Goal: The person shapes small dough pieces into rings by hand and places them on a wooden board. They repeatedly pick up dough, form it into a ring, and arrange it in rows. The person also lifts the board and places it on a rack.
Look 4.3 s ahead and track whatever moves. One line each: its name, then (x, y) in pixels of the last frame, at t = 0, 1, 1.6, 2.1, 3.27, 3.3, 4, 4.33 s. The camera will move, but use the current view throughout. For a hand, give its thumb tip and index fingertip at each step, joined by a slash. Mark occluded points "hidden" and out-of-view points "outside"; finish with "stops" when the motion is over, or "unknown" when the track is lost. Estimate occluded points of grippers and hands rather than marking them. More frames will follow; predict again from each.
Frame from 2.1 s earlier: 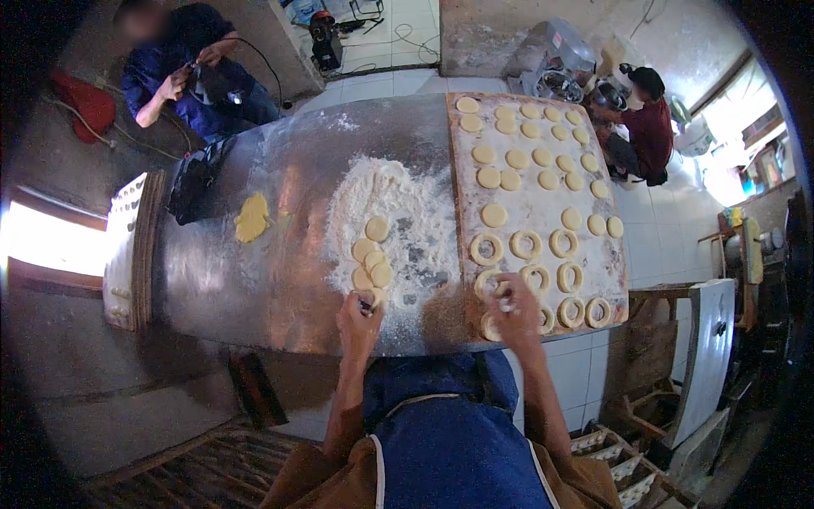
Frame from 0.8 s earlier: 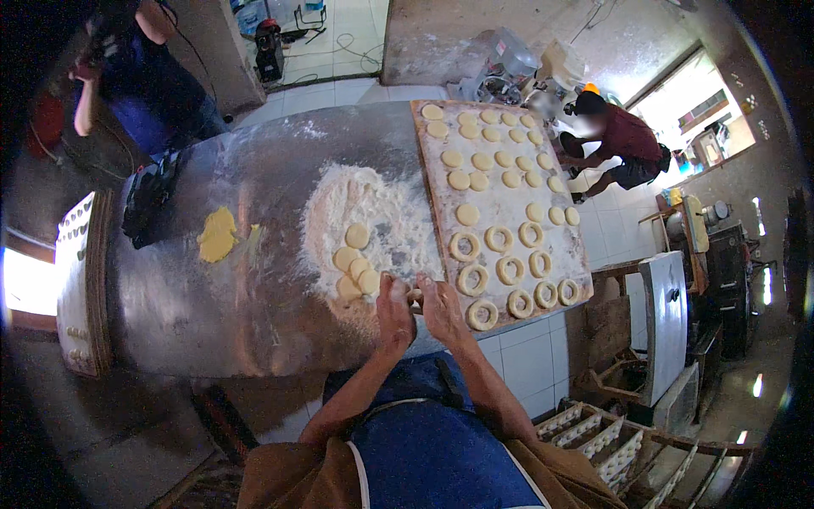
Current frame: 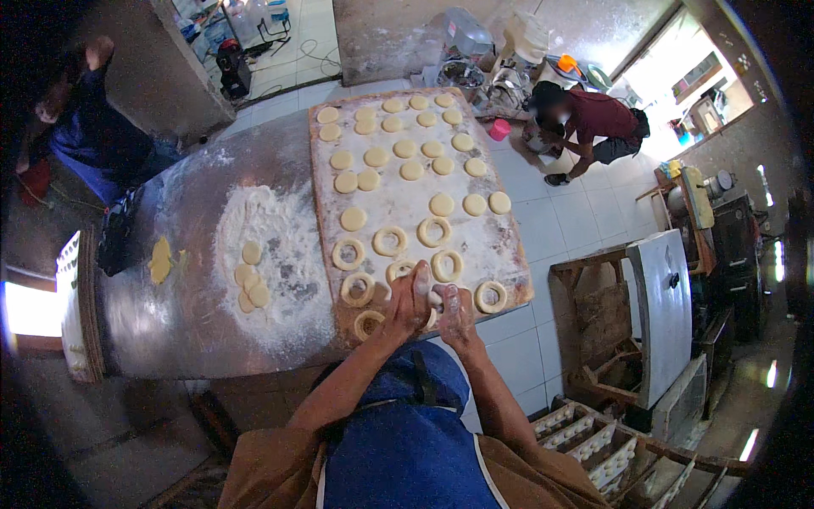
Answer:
dough piece: (432, 296) (485, 261) stops
dough piece: (500, 202) (500, 202) (493, 209) (287, 269) (279, 278) (281, 276) (420, 262) (461, 253)
dough piece: (474, 205) (474, 205) (466, 223) (237, 307) hidden hidden (249, 302) (249, 302)
left hand: (417, 269)/(424, 262) (476, 254)/(467, 242) (469, 224)/(464, 217) (246, 300)/(237, 294) (270, 269)/(279, 275) (275, 267)/(285, 275) (405, 234)/(411, 241) (445, 234)/(443, 233)
right hand: (438, 285)/(429, 296) (506, 237)/(518, 220) (491, 210)/(498, 203) (289, 267)/(298, 257) (290, 261)/(293, 286) (288, 262)/(298, 285) (441, 246)/(424, 264) (465, 241)/(460, 245)

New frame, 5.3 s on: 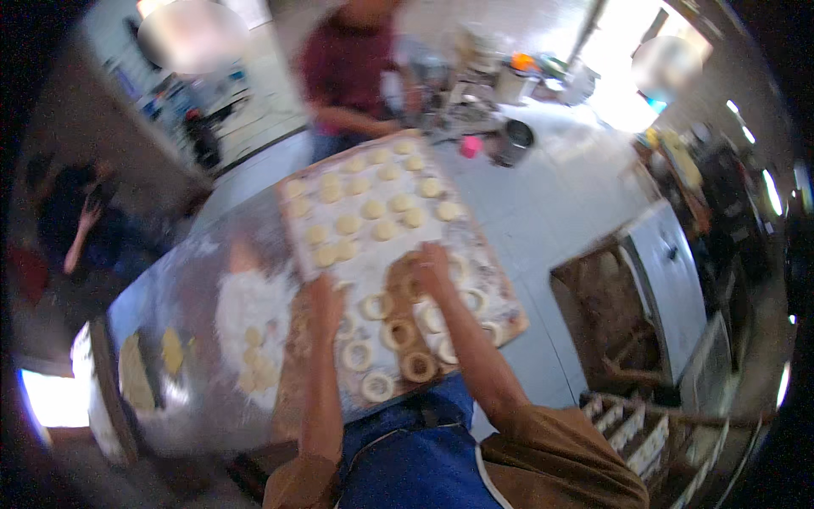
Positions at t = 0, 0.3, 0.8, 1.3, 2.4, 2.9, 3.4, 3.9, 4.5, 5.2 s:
dough piece: (260, 382) (260, 382) (260, 382) (260, 382) (260, 382) hidden hidden hidden (268, 366) (260, 381)
dough piece: (417, 258) (332, 312) (264, 352) (277, 365) (401, 325) (477, 322) (509, 316) stops
dough disc: (320, 285) (294, 305) (229, 355) stops
left hand: (345, 288)/(334, 284) (297, 304)/(281, 295) (264, 359)/(260, 351) (274, 357)/(268, 347) (382, 306)/(388, 302) (468, 296)/(473, 301) (507, 300)/(496, 296) (484, 328)/(478, 308) (284, 373)/(270, 368) (267, 383)/(269, 374)
right hand: (414, 264)/(420, 256) (336, 313)/(336, 306) (277, 351)/(282, 341) (284, 371)/(274, 344) (405, 308)/(397, 326) (489, 312)/(477, 321) (518, 328)/(536, 316) (514, 317)/(527, 309) (330, 366)/(324, 351) (270, 382)/(274, 358)

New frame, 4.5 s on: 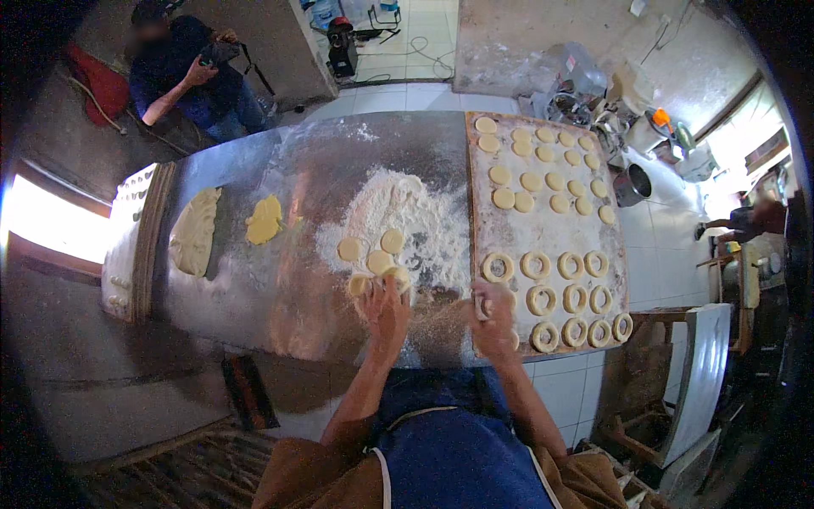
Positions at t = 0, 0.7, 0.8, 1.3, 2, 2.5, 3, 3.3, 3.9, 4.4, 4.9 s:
dough piece: (397, 277) (389, 288) (387, 289) (425, 292) (547, 294) (598, 301) (630, 303) (620, 296) stops
left hand: (402, 292)/(388, 280) (393, 294)/(395, 285) (392, 290)/(394, 280) (414, 294)/(412, 280) (518, 267)/(527, 271) (564, 269)/(572, 281) (605, 287)/(608, 269) (613, 284)/(607, 277) (566, 259)/(566, 250) (362, 290)/(356, 281) (404, 293)/(401, 284)
right hand: (471, 303)/(477, 286) (396, 294)/(413, 271) (397, 296)/(414, 267) (457, 267)/(444, 295) (551, 280)/(529, 296) (613, 296)/(593, 305) (625, 305)/(623, 305) (617, 309)/(630, 301) (584, 316)/(593, 298) (577, 312)/(587, 294) (414, 299)/(418, 284)

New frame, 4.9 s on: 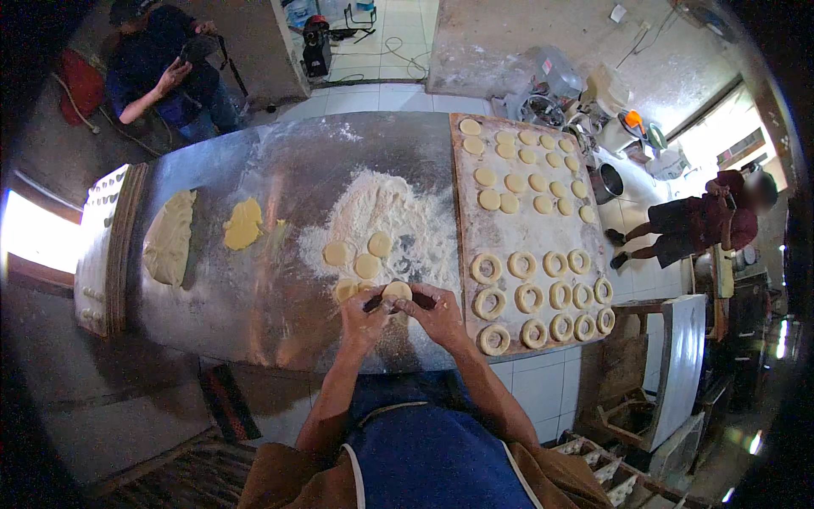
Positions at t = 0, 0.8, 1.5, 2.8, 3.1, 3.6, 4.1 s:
dough piece: (397, 294) (397, 304) (468, 290) (599, 259) stops
dough disc: (565, 206) (565, 206) (565, 206) (565, 206) (565, 206) (559, 208) (369, 263)
dough piece: (586, 214) (586, 214) (586, 214) (586, 214) (586, 214) (585, 218) (428, 256)
left hand: (395, 298)/(390, 289) (393, 311)/(387, 293) (448, 263)/(458, 273) (592, 239)/(583, 235) (595, 253)/(588, 244) (573, 221)/(563, 215) (386, 277)/(374, 267)
right hand: (403, 303)/(406, 287) (418, 283)/(409, 296) (478, 275)/(470, 290) (594, 269)/(603, 265) (596, 261)/(600, 253) (576, 226)/(579, 220) (434, 260)/(437, 246)

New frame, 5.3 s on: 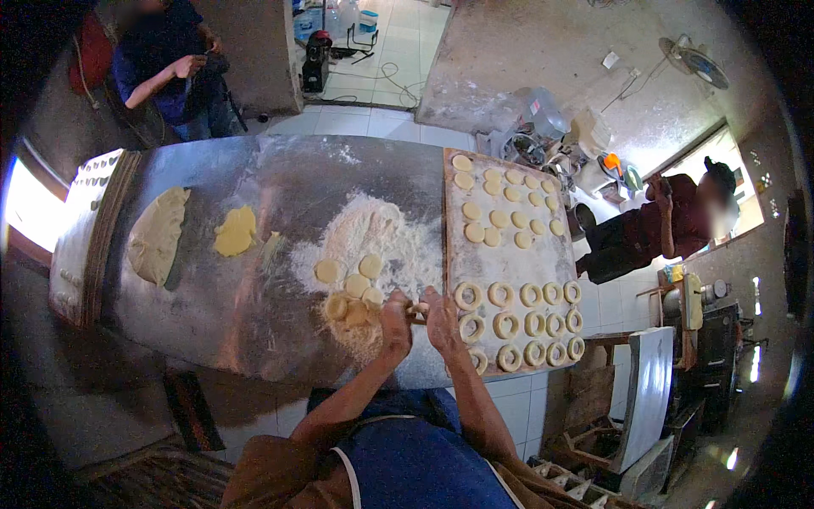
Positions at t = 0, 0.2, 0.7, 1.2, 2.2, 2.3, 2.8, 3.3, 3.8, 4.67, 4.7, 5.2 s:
dough piece: (417, 312) (434, 307) (473, 304) (468, 267) stops
dough disc: (474, 233) (474, 233) (474, 233) (474, 233) (444, 238) (387, 233) (334, 235) stops
dough piece: (492, 237) (492, 237) (492, 237) (492, 237) (481, 244) (444, 253) (401, 265) (402, 285) (416, 291) (485, 290) (486, 291) (502, 260)
left hand: (393, 298)/(401, 298) (412, 295)/(415, 298) (450, 279)/(461, 285) (436, 257)/(435, 260) (442, 238)/(436, 223) (392, 236)/(383, 220) (385, 266)/(376, 256) (394, 287)/(386, 268) (402, 277)/(406, 275) (466, 272)/(478, 276) (470, 274)/(483, 278) (474, 246)/(465, 238)
right hand: (426, 288)/(418, 305) (440, 291)/(431, 305) (482, 289)/(476, 309) (470, 274)/(470, 267) (478, 247)/(482, 241) (442, 256)/(446, 247) (404, 265)/(412, 258) (406, 296)/(406, 266) (427, 267)/(417, 289) (498, 275)/(485, 294) (502, 276)/(487, 294) (506, 271)/(519, 250)

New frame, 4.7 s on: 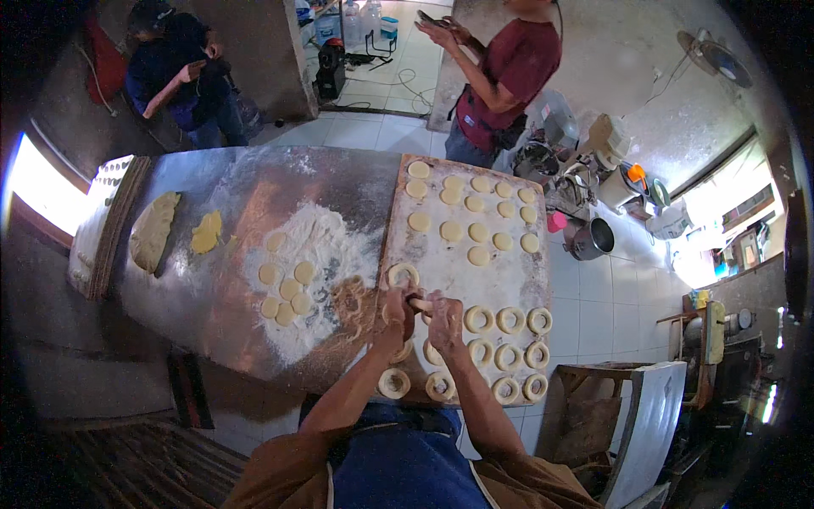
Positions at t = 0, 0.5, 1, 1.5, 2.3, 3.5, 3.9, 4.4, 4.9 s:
dough piece: (420, 305) (449, 273) (449, 273) (449, 273) (449, 273) (449, 273) hidden hidden hidden
dough piece: (478, 256) (478, 256) (491, 251) (362, 279) (320, 310) (424, 301) (473, 289) (481, 280) (481, 280)
dough disc: (502, 241) (502, 241) (502, 241) (502, 241) (502, 241) (502, 241) (502, 241) (502, 241) (498, 258)
left hand: (400, 285)/(417, 291) (430, 255)/(421, 246) (425, 270)/(415, 260) (310, 301)/(307, 296) (320, 317)/(319, 295) (409, 291)/(416, 284) (456, 258)/(460, 271) (472, 272)/(470, 258) (485, 233)/(484, 219)
right hand: (432, 291)/(422, 309) (462, 285)/(479, 263) (484, 256)/(488, 246) (368, 272)/(374, 264) (340, 291)/(335, 281) (435, 282)/(423, 302) (486, 281)/(480, 292) (499, 259)/(513, 236) (495, 260)/(499, 253)

